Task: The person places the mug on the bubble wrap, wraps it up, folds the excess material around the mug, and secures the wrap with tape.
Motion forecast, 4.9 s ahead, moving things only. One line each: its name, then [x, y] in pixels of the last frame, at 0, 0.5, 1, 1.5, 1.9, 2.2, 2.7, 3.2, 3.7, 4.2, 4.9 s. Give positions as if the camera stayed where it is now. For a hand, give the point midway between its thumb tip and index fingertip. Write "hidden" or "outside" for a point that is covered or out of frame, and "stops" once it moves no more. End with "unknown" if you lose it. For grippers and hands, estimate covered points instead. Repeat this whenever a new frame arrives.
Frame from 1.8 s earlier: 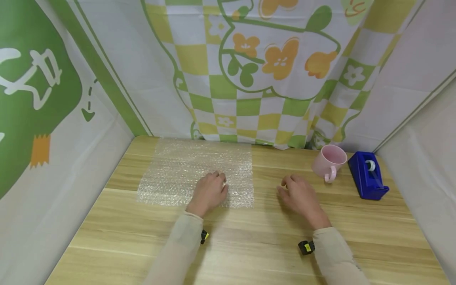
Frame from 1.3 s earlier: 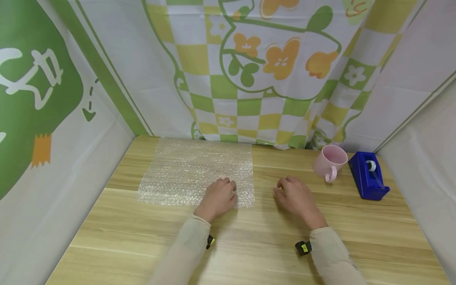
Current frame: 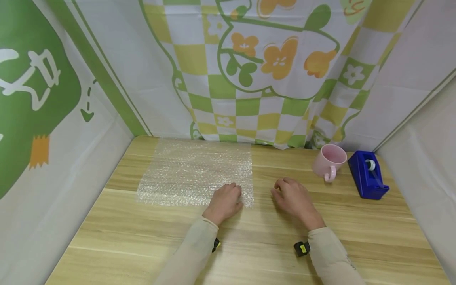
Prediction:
clear bubble wrap sheet: [197, 173] [198, 172] [202, 174] [214, 178] [223, 180] [223, 180] [223, 181] [223, 181] [224, 182] [238, 183] [261, 183]
left hand: [232, 201] [230, 198] [235, 200] [248, 205] [258, 209] [260, 211] [253, 205] [240, 196] [231, 192] [217, 181] [210, 176]
right hand: [267, 189] [267, 189] [269, 189] [278, 193] [286, 195] [286, 195] [278, 192] [267, 197] [266, 201] [279, 202] [299, 206]

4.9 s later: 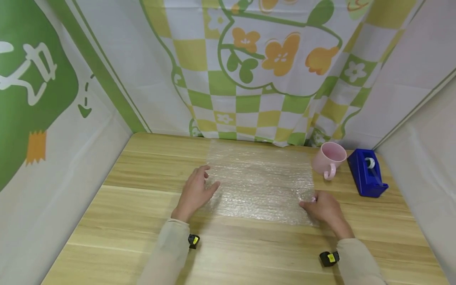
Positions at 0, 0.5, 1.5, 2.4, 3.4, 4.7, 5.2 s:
left hand: [210, 174] [217, 186] [220, 194] unknown
right hand: [299, 204] [302, 203] [303, 200] [303, 200] [315, 181] [320, 168] [322, 168]

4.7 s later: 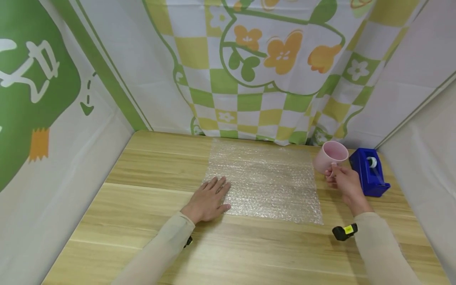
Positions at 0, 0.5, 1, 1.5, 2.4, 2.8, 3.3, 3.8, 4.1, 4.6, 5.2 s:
pink mug: [331, 158] [332, 157] [327, 154] [300, 158] [270, 163] [264, 165] stops
right hand: [321, 167] [323, 167] [321, 166] [295, 172] [267, 177] [262, 178] [258, 178] [260, 180] [259, 179] [263, 178] [259, 160]

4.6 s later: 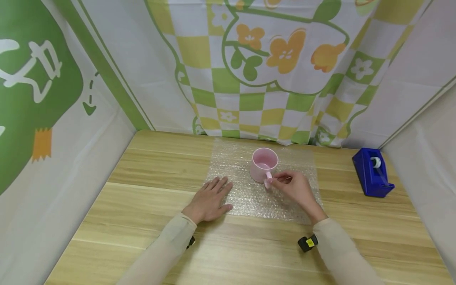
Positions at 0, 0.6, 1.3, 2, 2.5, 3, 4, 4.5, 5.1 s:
right hand: [265, 178] [261, 159] [260, 161] [260, 161] [278, 183] [294, 206] [301, 206] [310, 199] [297, 174]

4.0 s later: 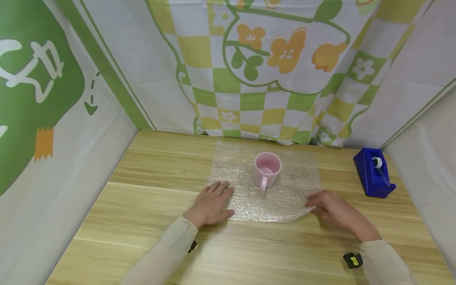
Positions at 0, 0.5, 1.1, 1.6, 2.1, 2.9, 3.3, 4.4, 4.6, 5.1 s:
clear bubble wrap sheet: [265, 183] [265, 183] [260, 181] [253, 180] stops
right hand: [302, 206] [311, 199] [297, 174] [270, 156] [256, 153] [251, 154] [251, 152] [248, 163] stops

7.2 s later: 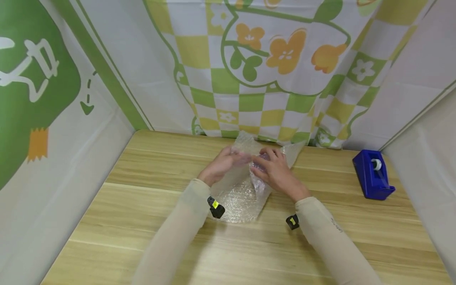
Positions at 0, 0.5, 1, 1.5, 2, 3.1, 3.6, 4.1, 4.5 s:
clear bubble wrap sheet: [252, 178] [251, 179] [253, 180] [257, 182] [258, 182] [262, 180] [264, 178] stops
left hand: [240, 155] [241, 153] [247, 156] [253, 159] [254, 160] [260, 160] [264, 163] stops
right hand: [244, 163] [245, 163] [253, 159] [265, 152] [274, 168] [273, 174] stops

